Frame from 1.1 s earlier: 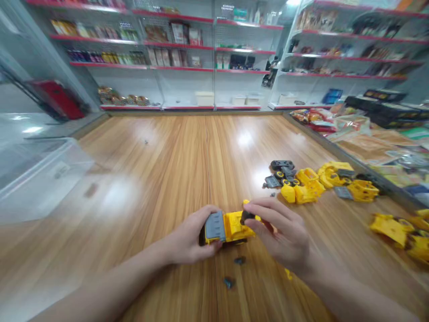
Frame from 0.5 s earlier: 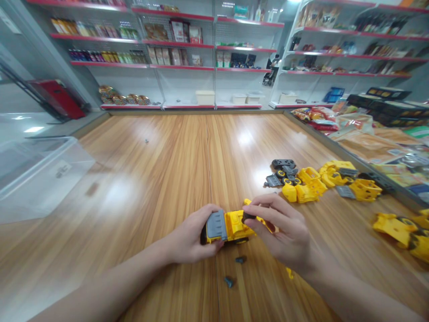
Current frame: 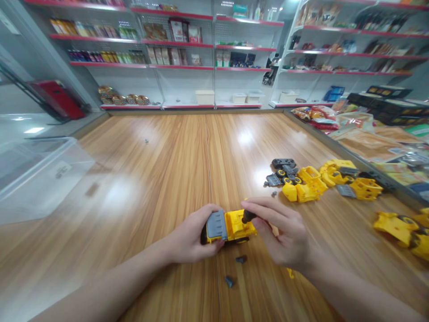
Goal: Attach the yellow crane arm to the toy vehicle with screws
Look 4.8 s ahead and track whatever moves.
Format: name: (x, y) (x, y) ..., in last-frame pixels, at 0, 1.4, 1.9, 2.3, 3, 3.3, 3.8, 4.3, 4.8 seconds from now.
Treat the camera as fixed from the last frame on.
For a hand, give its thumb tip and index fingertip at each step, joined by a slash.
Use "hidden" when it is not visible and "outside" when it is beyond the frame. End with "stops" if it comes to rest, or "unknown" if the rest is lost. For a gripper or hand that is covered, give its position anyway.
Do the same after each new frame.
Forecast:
yellow toy truck with gray cab roof: (228, 226) (229, 226) (230, 226) (227, 224) (222, 203) (221, 204) (220, 212) (238, 230) (232, 227)
yellow crane arm: (276, 245) (276, 245) (276, 245) (276, 245) (276, 231) (295, 239) (272, 185) (273, 187) (272, 179)
black screwdriver: (248, 216) (249, 215) (251, 216) (271, 198) (267, 208) (268, 209) (270, 210) (271, 215) (277, 216)
left hand: (221, 244)/(224, 219) (223, 243)/(226, 219) (225, 244)/(226, 218) (219, 236)/(224, 207) (218, 225)/(226, 215) (217, 226)/(226, 215) (210, 218)/(215, 191) (220, 242)/(221, 201) (217, 239)/(226, 212)
right hand: (256, 222)/(244, 207) (255, 218)/(245, 210) (252, 219)/(249, 212) (274, 200)/(270, 186) (255, 208)/(254, 202) (260, 192)/(248, 189) (249, 211)/(246, 213) (252, 214)/(253, 218) (258, 213)/(255, 216)

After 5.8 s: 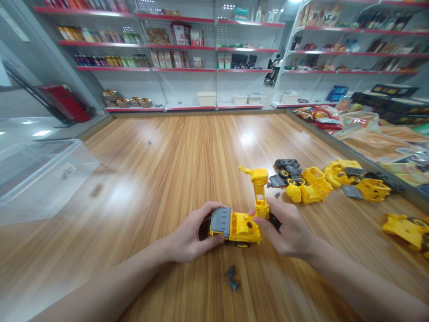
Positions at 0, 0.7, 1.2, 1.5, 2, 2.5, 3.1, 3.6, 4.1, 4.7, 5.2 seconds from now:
yellow toy truck with gray cab roof: (235, 227) (230, 222) (224, 234) (225, 244) (226, 244) (226, 243) (219, 217) (219, 217) (219, 221) (219, 221) (223, 237)
yellow crane arm: (259, 188) (213, 200) (202, 230) (204, 245) (205, 221) (227, 209) (203, 196) (204, 196) (200, 202) (199, 224) (206, 242)
black screwdriver: (273, 220) (281, 210) (266, 219) (264, 225) (262, 226) (266, 223) (269, 239) hidden hidden (265, 222) (267, 223)
gray plastic screw: (231, 271) (231, 271) (231, 271) (231, 271) (231, 271) (231, 271) (231, 271) (232, 272) (233, 264) (244, 214) (244, 217)
left hand: (224, 242)/(229, 213) (222, 238)/(225, 209) (219, 280)/(231, 208) (221, 285)/(237, 211) (210, 264)/(236, 233) (210, 267)/(236, 227) (217, 238)/(218, 205) (221, 243)/(211, 191) (214, 237)/(208, 198) (218, 244)/(221, 204) (221, 273)/(230, 207)
right hand: (257, 219)/(255, 217) (264, 206)/(258, 193) (249, 217)/(243, 206) (247, 221)/(239, 206) (245, 225)/(242, 224) (249, 225)/(241, 227) (248, 240)/(245, 240) (239, 274)/(231, 273) (237, 269)/(236, 268) (247, 218)/(242, 213) (246, 219)/(244, 216)

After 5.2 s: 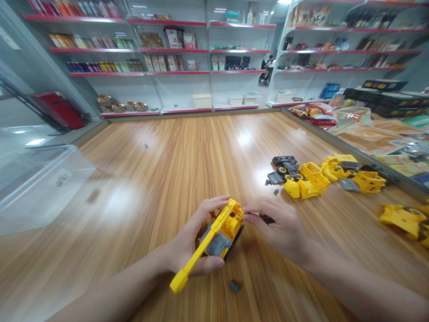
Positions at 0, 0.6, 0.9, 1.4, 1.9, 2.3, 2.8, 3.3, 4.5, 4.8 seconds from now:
yellow toy truck with gray cab roof: (223, 235) (221, 247) (223, 250) (224, 252) (221, 237) (222, 237) (221, 237) (222, 236) (225, 244) (225, 245)
yellow crane arm: (206, 241) (201, 252) (204, 259) (206, 262) (206, 253) (209, 252) (208, 252) (210, 254) (213, 257) (214, 258)
black screwdriver: (267, 219) (261, 219) (264, 224) (263, 224) (263, 205) (260, 204) (259, 205) (251, 208) (258, 218) (255, 218)
gray plastic screw: (244, 215) (241, 220) (241, 219) (242, 219) (234, 206) (234, 206) (234, 205) (232, 203) (236, 211) (235, 211)
left hand: (223, 272)/(229, 206) (217, 290)/(237, 216) (220, 294)/(237, 215) (221, 308)/(237, 216) (225, 275)/(227, 203) (227, 276)/(228, 203) (227, 276)/(228, 203) (229, 276)/(226, 202) (226, 291)/(230, 207) (226, 299)/(231, 208)
right hand: (246, 217)/(244, 213) (238, 228)/(242, 217) (244, 226)/(249, 228) (244, 221)/(247, 226) (258, 201)/(252, 200) (251, 205)/(255, 200) (251, 207)/(257, 201) (248, 211)/(243, 209) (249, 218)/(245, 213) (248, 218)/(241, 216)

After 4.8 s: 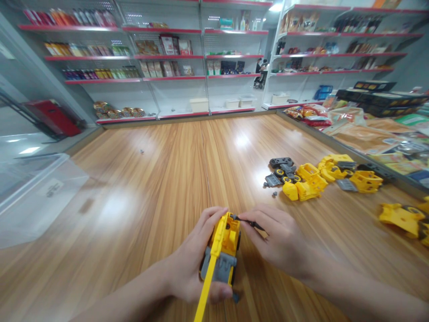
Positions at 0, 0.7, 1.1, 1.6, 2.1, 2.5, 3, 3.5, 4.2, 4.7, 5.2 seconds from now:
yellow toy truck with gray cab roof: (224, 253) (226, 260) stops
yellow crane arm: (212, 267) (216, 276) (219, 278) (217, 276) (218, 276) (216, 275) (217, 275) (217, 277) stops
left hand: (226, 313)/(229, 214) outside/(237, 231) outside/(241, 252) (229, 320)/(239, 253) (229, 319)/(238, 251) (226, 318)/(238, 251) (228, 313)/(237, 251) (229, 321)/(238, 254) outside/(238, 255) stops
right hand: (246, 224)/(240, 221) (244, 220)/(242, 221) (243, 215)/(248, 232) (249, 223)/(242, 222) (245, 222)/(239, 221) (245, 225)/(239, 225) (243, 225)/(238, 224) (243, 227)/(238, 224) (241, 226)/(237, 226) (243, 227)/(238, 223) (244, 226)/(241, 225)

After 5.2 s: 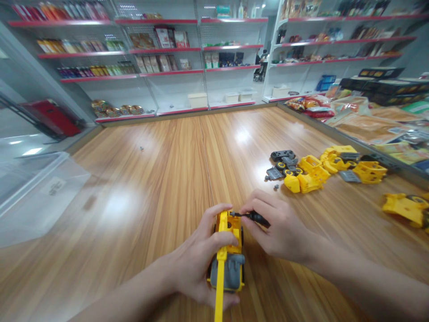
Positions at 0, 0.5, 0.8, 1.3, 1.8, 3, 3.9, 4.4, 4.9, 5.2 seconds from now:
yellow toy truck with gray cab roof: (229, 253) (227, 249) (226, 247) (224, 236) (228, 240) (226, 239) (233, 236) (230, 223) (232, 220) (234, 217)
yellow crane arm: (221, 268) (219, 264) (219, 263) (219, 261) (222, 248) (225, 226) (228, 219) (223, 213) (226, 213) (227, 212)
black screwdriver: (255, 217) (256, 207) (251, 209) (259, 249) (251, 299) (256, 270) (256, 232) (248, 220) (252, 216) (252, 211)
gray plastic screw: (233, 214) (230, 211) (230, 209) (229, 207) (228, 206) (254, 218) (248, 202) (245, 195) (243, 191) (239, 188)
gray plastic screw: hidden hidden hidden (231, 293) hidden (230, 244) (231, 226) (232, 218) (234, 213) (235, 210)
left hand: (234, 313)/(241, 246) (232, 304)/(240, 240) (232, 300)/(238, 227) (234, 279)/(231, 211) (234, 305)/(235, 218) (212, 266)/(235, 214) (219, 238)/(232, 210) (220, 237)/(227, 206) (225, 243)/(231, 208) (223, 240)/(230, 208)
right hand: (246, 219)/(242, 218) (249, 207)/(248, 208) (248, 214)/(238, 209) (252, 248)/(235, 233) (224, 294)/(218, 264) (245, 250)/(235, 249) (241, 236)/(243, 228) (244, 222)/(242, 223) (245, 219)/(242, 216) (249, 213)/(244, 212)

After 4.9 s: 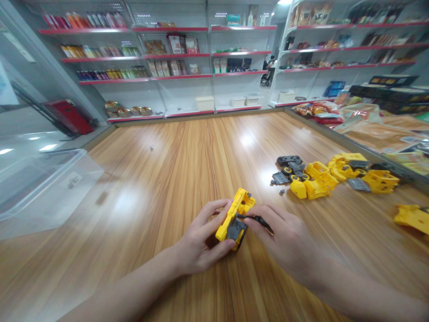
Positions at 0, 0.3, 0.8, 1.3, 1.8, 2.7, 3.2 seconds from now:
yellow toy truck with gray cab roof: (238, 222) (239, 219) (234, 215) (233, 213) (232, 212) (231, 213) (228, 205)
yellow crane arm: (231, 215) (233, 214) (231, 212) (230, 209) (228, 209) (227, 208) (219, 204)
black screwdriver: (257, 219) (258, 215) (258, 209) (255, 203) (255, 202) (253, 207) (257, 205)
gray plastic screw: (249, 194) (245, 190) (237, 187) (234, 185) (233, 185) (231, 184) (230, 179)
gray plastic screw: (239, 216) (241, 212) (239, 210) (237, 206) (236, 205) (234, 204) hidden
left hand: (230, 245)/(237, 210) (227, 241)/(236, 210) (226, 233)/(232, 213) (225, 230)/(227, 212) (224, 229)/(226, 212) (225, 232)/(223, 210) (220, 222)/(222, 198)
right hand: (251, 221)/(248, 219) (255, 216)/(250, 215) (259, 211)/(252, 206) (262, 209)/(252, 191) (260, 208)/(251, 198) (260, 204)/(271, 222) (260, 208)/(267, 219)

